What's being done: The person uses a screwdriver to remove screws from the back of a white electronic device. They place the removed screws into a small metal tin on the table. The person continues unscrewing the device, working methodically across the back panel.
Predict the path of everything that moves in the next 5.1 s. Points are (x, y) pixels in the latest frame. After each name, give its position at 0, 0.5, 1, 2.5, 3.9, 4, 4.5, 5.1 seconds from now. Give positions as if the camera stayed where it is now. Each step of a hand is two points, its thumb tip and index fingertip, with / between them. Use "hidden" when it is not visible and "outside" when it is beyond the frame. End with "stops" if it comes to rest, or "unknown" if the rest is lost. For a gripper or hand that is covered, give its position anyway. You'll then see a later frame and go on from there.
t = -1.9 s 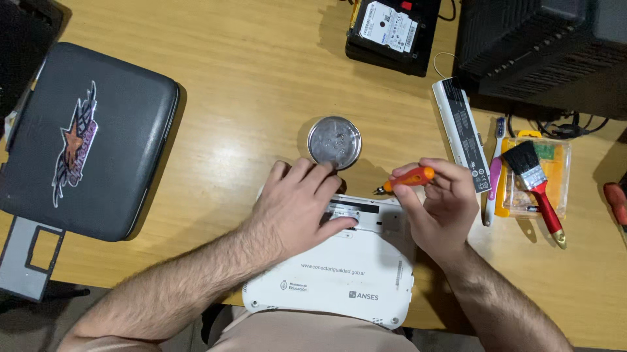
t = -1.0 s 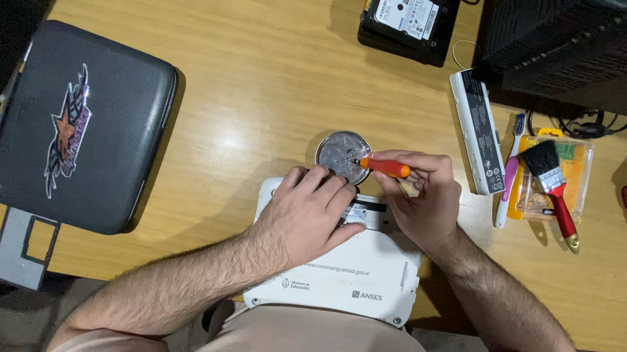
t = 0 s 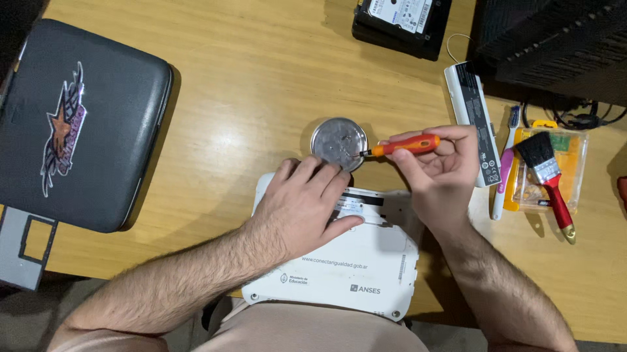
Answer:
orange and red screwdriver: (404, 147) (418, 178) (398, 189) (379, 207) (362, 203) (362, 203) (361, 201) (366, 200)
left hand: (360, 221)/(346, 177) (349, 217)/(336, 174) (346, 212)/(341, 195) (348, 219)/(338, 207) (350, 223)/(342, 195) stops
right hand: (398, 148)/(432, 130) (416, 180)/(452, 155) (389, 194)/(430, 173) (368, 214)/(394, 208) (359, 206)/(351, 204) (362, 205)/(347, 199) (361, 203)/(368, 202) (355, 202)/(367, 198)

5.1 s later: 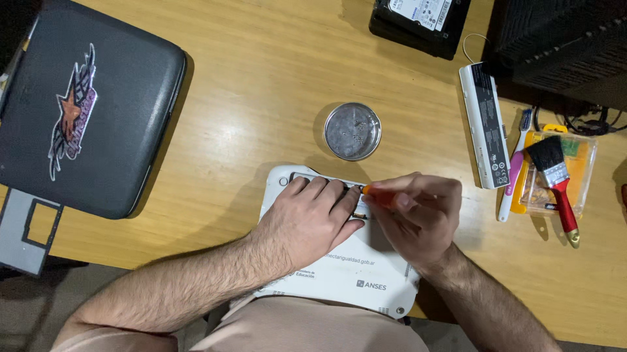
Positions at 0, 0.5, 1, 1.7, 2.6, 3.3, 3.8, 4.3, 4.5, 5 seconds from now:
orange and red screwdriver: (380, 197) (373, 196) (371, 196) (379, 193) (376, 196) (381, 191) (406, 183) (393, 160) (384, 143) (399, 136)
right hand: (368, 198)/(382, 195) (366, 200)/(371, 191) (369, 204)/(366, 197) (370, 200)/(383, 192) (375, 196)/(391, 196) (372, 200)/(379, 192) (397, 189)/(443, 164) (381, 166)/(414, 150) (373, 150)/(404, 137) (387, 139)/(422, 128)

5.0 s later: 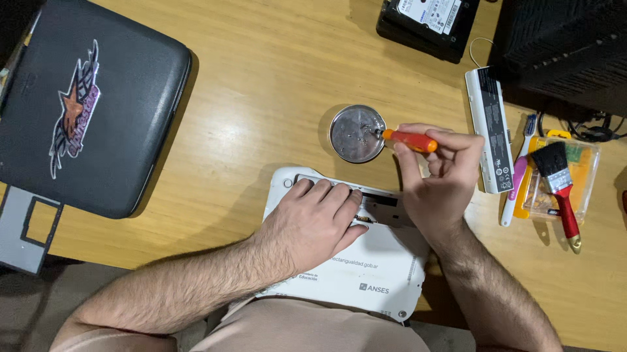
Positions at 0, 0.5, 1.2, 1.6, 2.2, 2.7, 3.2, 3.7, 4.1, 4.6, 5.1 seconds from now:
orange and red screwdriver: (408, 140) (405, 136) (400, 135) (397, 139) (414, 142) (404, 176) (400, 180) (414, 182) (481, 214) (459, 232) (456, 230)
left hand: (365, 225)/(358, 194) (366, 224)/(357, 194) (365, 225)/(358, 193) (366, 225)/(359, 194) (354, 201)/(342, 190) (349, 186)/(340, 186) (350, 188)/(341, 188) (355, 196)/(344, 185) (381, 248)/(391, 227) (410, 266)/(406, 220) (409, 265)/(408, 216)
right hand: (395, 142)/(431, 132) (395, 140)/(424, 134) (394, 141)/(418, 134) (389, 145)/(415, 138) (408, 142)/(444, 127) (399, 184)/(434, 162) (394, 186)/(429, 165) (406, 187)/(447, 166) (476, 216)/(521, 213) (449, 228)/(451, 221) (441, 233)/(479, 220)

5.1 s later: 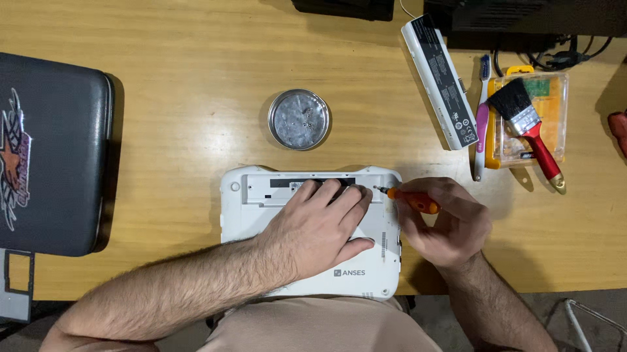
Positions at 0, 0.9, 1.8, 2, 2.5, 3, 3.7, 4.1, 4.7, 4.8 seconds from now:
orange and red screwdriver: (411, 198) (401, 192) (397, 192) (400, 193) (395, 185) (401, 189) (409, 188) (403, 189) (423, 181) (417, 192)
left hand: (374, 244)/(363, 194) (371, 244)/(368, 193) (371, 244)/(366, 192) (371, 243)/(367, 191) (372, 243)/(365, 192) (373, 242)/(366, 192) (371, 243)/(365, 192) (370, 244)/(365, 194) (371, 239)/(360, 198) (369, 220)/(359, 188)
right hand: (400, 204)/(428, 184) (395, 194)/(398, 185) (394, 191)/(409, 192) (401, 181)/(421, 197) (391, 195)/(404, 172) (390, 186)/(395, 186) (398, 185)/(433, 187) (392, 189)/(406, 177) (411, 181)/(448, 164) (406, 193)/(445, 173)

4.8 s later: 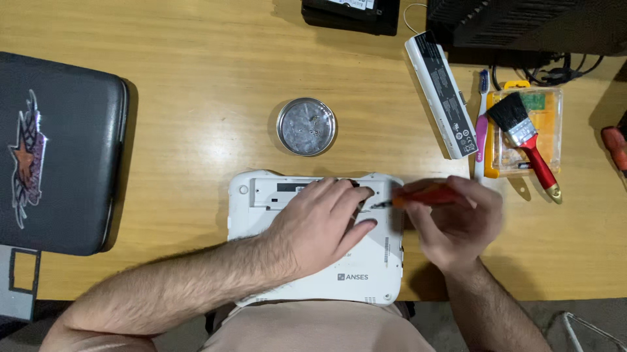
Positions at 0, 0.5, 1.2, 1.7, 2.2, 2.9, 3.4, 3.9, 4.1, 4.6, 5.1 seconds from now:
orange and red screwdriver: (422, 198) (418, 197) (354, 100) (343, 104) (351, 107) (349, 110) (425, 167) (428, 188) (427, 190) (421, 204) (424, 200)
left hand: (375, 224)/(365, 192) (316, 178)/(334, 166) (307, 160)/(285, 86) (305, 159)/(289, 96) (304, 157)/(294, 100) (301, 144)/(298, 139) (348, 200)/(339, 184) (372, 197)/(369, 195) (372, 200)/(363, 198) (371, 202)/(363, 201) (377, 235)/(364, 209)
right hand: (411, 198)/(449, 179) (408, 203)/(448, 181) (344, 111)/(375, 78) (335, 117)/(364, 96) (342, 116)/(375, 89) (339, 118)/(378, 85) (410, 170)/(458, 153) (413, 195)/(464, 177) (413, 197)/(466, 181) (405, 210)/(463, 204) (404, 201)/(462, 185)

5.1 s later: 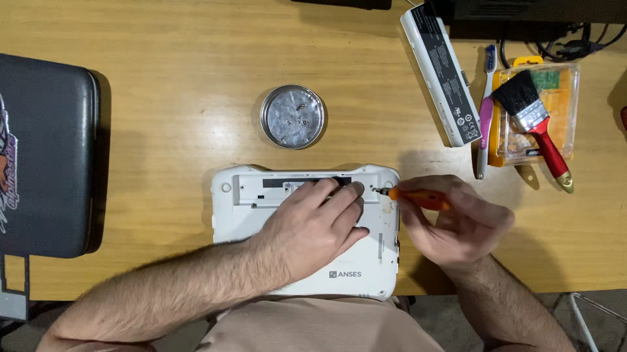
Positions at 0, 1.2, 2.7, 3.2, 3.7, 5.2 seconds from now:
orange and red screwdriver: (416, 198) (388, 189) (395, 190) (395, 189) (400, 184) (392, 189)
left hand: (369, 232)/(354, 205) (370, 235)/(367, 192) (370, 235)/(360, 203) stops
right hand: (396, 197)/(458, 183) (384, 196)/(399, 190) (391, 192)/(415, 195) (392, 190)/(411, 191) (390, 186)/(425, 188) (386, 196)/(398, 186)

